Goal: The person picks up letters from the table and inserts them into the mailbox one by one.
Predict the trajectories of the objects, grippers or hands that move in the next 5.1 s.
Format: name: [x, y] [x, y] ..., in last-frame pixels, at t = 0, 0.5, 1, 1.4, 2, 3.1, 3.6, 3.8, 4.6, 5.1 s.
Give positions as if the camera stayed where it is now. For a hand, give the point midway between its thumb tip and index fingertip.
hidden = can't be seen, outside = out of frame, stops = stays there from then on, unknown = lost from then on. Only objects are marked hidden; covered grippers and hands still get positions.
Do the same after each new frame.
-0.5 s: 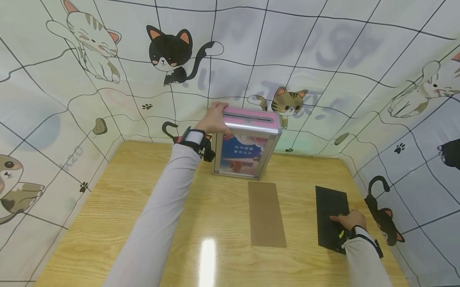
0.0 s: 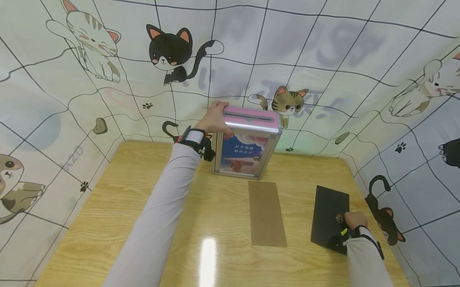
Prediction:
black envelope with gold emblem: [328, 213] [321, 208] [309, 199] [303, 191] [302, 173] [283, 143] [267, 133] [263, 124] [264, 84] [263, 72]

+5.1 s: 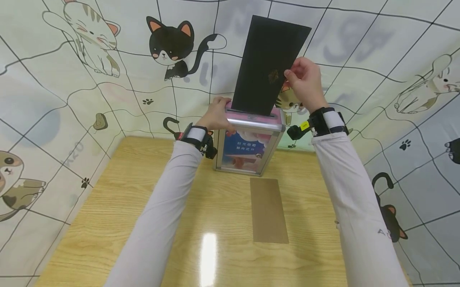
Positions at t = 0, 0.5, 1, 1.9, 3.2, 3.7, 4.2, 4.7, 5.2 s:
black envelope with gold emblem: [267, 67] [267, 75] [265, 82] [255, 95] [253, 96] [255, 100] [257, 102] [254, 106] [250, 113]
right hand: [288, 71] [287, 76] [286, 84] [275, 105] [274, 100] [275, 108] [276, 112] [276, 110] [272, 114]

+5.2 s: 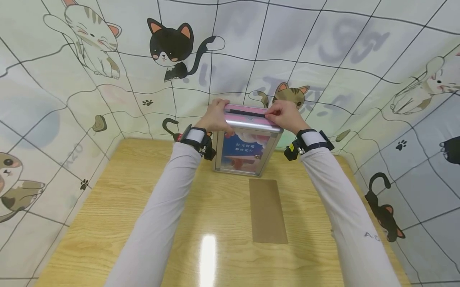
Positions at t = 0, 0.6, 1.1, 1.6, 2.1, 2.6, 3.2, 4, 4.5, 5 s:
brown paper envelope: [267, 210] [267, 210] [267, 210] [267, 210] [267, 210] [270, 211] [273, 211] [276, 208] [280, 205] [286, 194]
right hand: [270, 115] [269, 116] [301, 126] [287, 165] [277, 188] [276, 196] [278, 199] [288, 191] [294, 189] [303, 181]

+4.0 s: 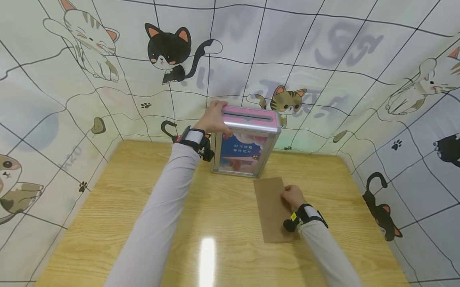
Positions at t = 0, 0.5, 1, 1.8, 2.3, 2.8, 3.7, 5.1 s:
brown paper envelope: [275, 210] [278, 207] [284, 196] [299, 168] [302, 157] [282, 148] [261, 110] [268, 75]
right hand: [286, 193] [293, 191] [302, 183] [320, 156] [321, 143] [306, 135] [286, 103] [296, 70]

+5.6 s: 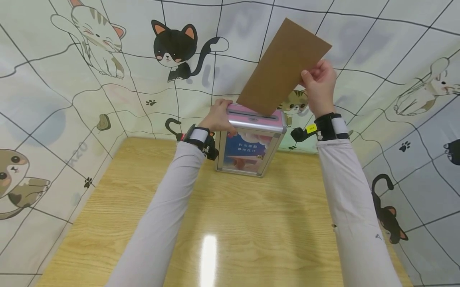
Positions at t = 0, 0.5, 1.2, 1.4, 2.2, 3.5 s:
brown paper envelope: [281, 70] [278, 78] [260, 95] [258, 100] [253, 107] hidden
right hand: [309, 67] [303, 72] [280, 98] [277, 106] [275, 108] unknown

